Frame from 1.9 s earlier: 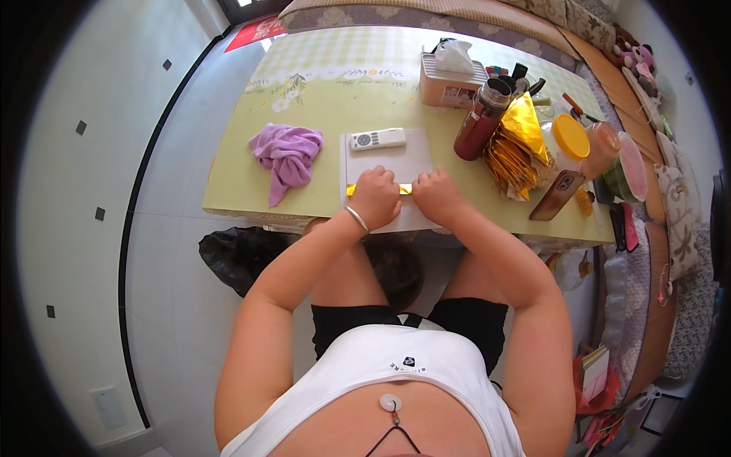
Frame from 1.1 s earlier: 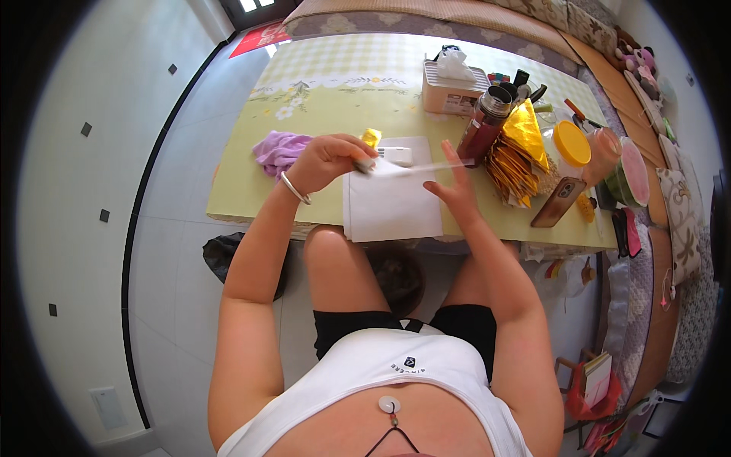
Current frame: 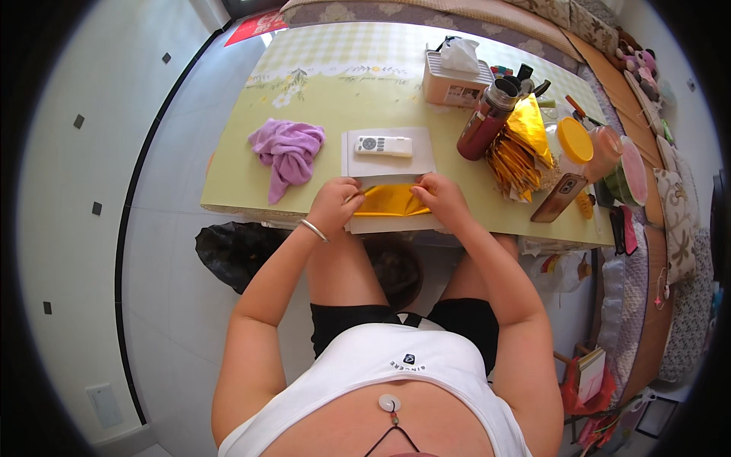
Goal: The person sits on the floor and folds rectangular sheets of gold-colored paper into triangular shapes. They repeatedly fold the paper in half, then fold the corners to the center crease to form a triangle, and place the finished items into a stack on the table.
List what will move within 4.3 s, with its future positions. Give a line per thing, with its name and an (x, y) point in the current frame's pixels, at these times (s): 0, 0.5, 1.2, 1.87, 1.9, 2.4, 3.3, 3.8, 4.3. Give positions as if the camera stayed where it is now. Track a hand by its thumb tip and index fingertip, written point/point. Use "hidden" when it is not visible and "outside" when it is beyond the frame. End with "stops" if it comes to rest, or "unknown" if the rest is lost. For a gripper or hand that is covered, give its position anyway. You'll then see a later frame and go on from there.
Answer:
gold foil paper sheet: (388, 199) (382, 191) (384, 192) (386, 186) (388, 185) (385, 174) (383, 170) (377, 177) (386, 196)
left hand: (363, 202)/(357, 200) (390, 218)/(385, 188) (398, 235)/(392, 192) (366, 216)/(358, 176) (366, 212)/(360, 175) (397, 206)/(394, 197) (389, 182)/(381, 188) (365, 201)/(363, 190) (359, 228)/(365, 210)
right hand: (412, 190)/(420, 194) (412, 183)/(421, 184) (413, 183)/(424, 164) (418, 213)/(416, 196) (418, 212)/(416, 197) (413, 206)/(416, 198) (388, 217)/(397, 179) (389, 222)/(386, 189) (410, 235)/(395, 208)

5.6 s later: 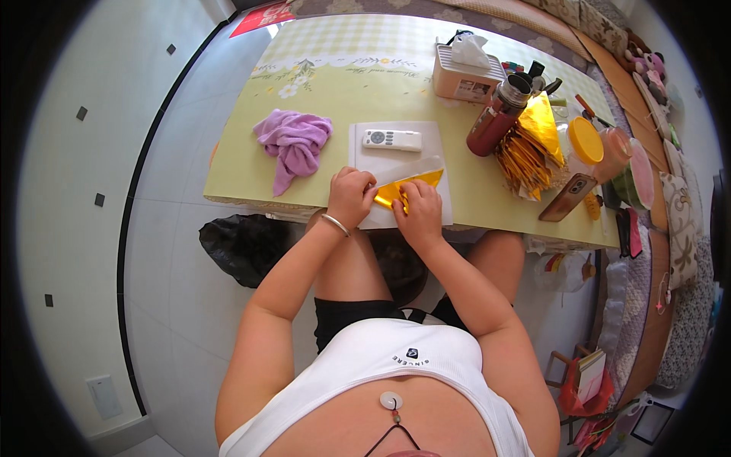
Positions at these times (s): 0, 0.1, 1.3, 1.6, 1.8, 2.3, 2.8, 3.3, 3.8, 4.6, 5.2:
gold foil paper sheet: (400, 189) (398, 189) (405, 198) (403, 198) (405, 197) (403, 178) (398, 167) (398, 176) (433, 189) (536, 123) (541, 122)
left hand: (374, 189)/(373, 184) (373, 189)/(372, 184) (390, 199)/(390, 184) (371, 217)/(371, 195) (374, 210)/(374, 193) (367, 191)/(367, 185) (358, 177)/(356, 176) (356, 181)/(354, 169) (388, 195)/(388, 192) (535, 146)/(535, 149) (527, 136)/(526, 150)
right hand: (396, 201)/(401, 190) (396, 202)/(399, 185) (415, 196)/(404, 179) (429, 201)/(424, 175) (435, 200)/(427, 174) (431, 175)/(432, 166) (434, 171)/(437, 170) (438, 184)/(435, 179) (480, 192)/(474, 187) (516, 214)/(505, 212) (539, 197)/(535, 189)

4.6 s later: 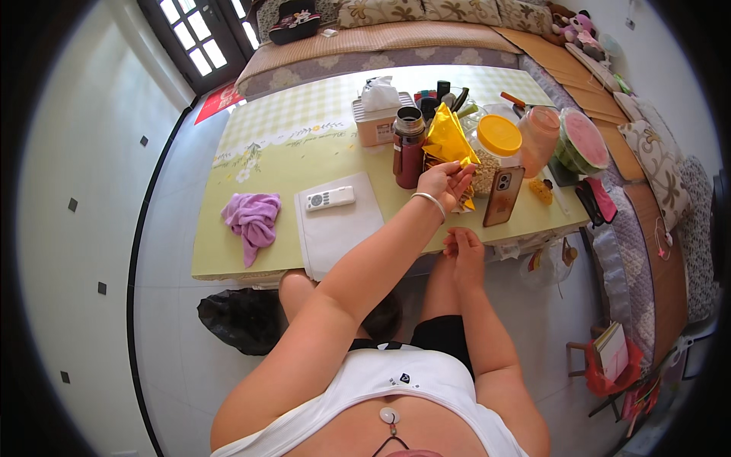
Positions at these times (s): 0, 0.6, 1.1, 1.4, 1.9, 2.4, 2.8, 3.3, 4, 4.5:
left hand: (455, 161)/(458, 163) (441, 155)/(444, 169) (343, 261)/(335, 245) (332, 276)/(330, 263) (321, 245)/(320, 246) (315, 235)/(313, 237) (313, 238)/(309, 237) (312, 238)/(309, 237) (313, 233)/(301, 220) (314, 230)/(305, 219)
right hand: (460, 229)/(448, 231) (469, 206)/(463, 201) (382, 258)/(373, 242) (381, 261)/(376, 248) (383, 230)/(385, 225) (375, 217)/(381, 216) (338, 217)/(339, 207) (361, 200)/(376, 182) (379, 218)/(382, 198) (377, 214)/(378, 209)

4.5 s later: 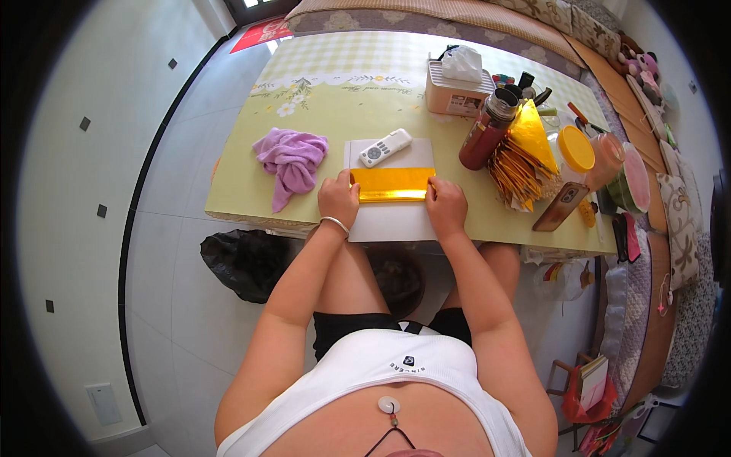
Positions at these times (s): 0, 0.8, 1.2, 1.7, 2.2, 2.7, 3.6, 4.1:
gold foil paper sheet: (392, 185) (392, 187) (392, 189) (390, 188) (388, 193) (389, 203) (388, 207) (389, 209)
left hand: (357, 186)/(350, 171) (387, 239)/(382, 191) (358, 199)/(354, 184) (351, 183)/(349, 174) (349, 181)/(349, 182) (351, 191)/(346, 193) (353, 204)/(345, 206) (355, 208)/(345, 208)
right hand: (429, 185)/(431, 180) (384, 225)/(394, 192) (424, 206)/(436, 183) (427, 184)/(434, 169) (430, 177)/(429, 183) (429, 192)/(431, 201) (428, 201)/(429, 207) (430, 206)/(435, 211)

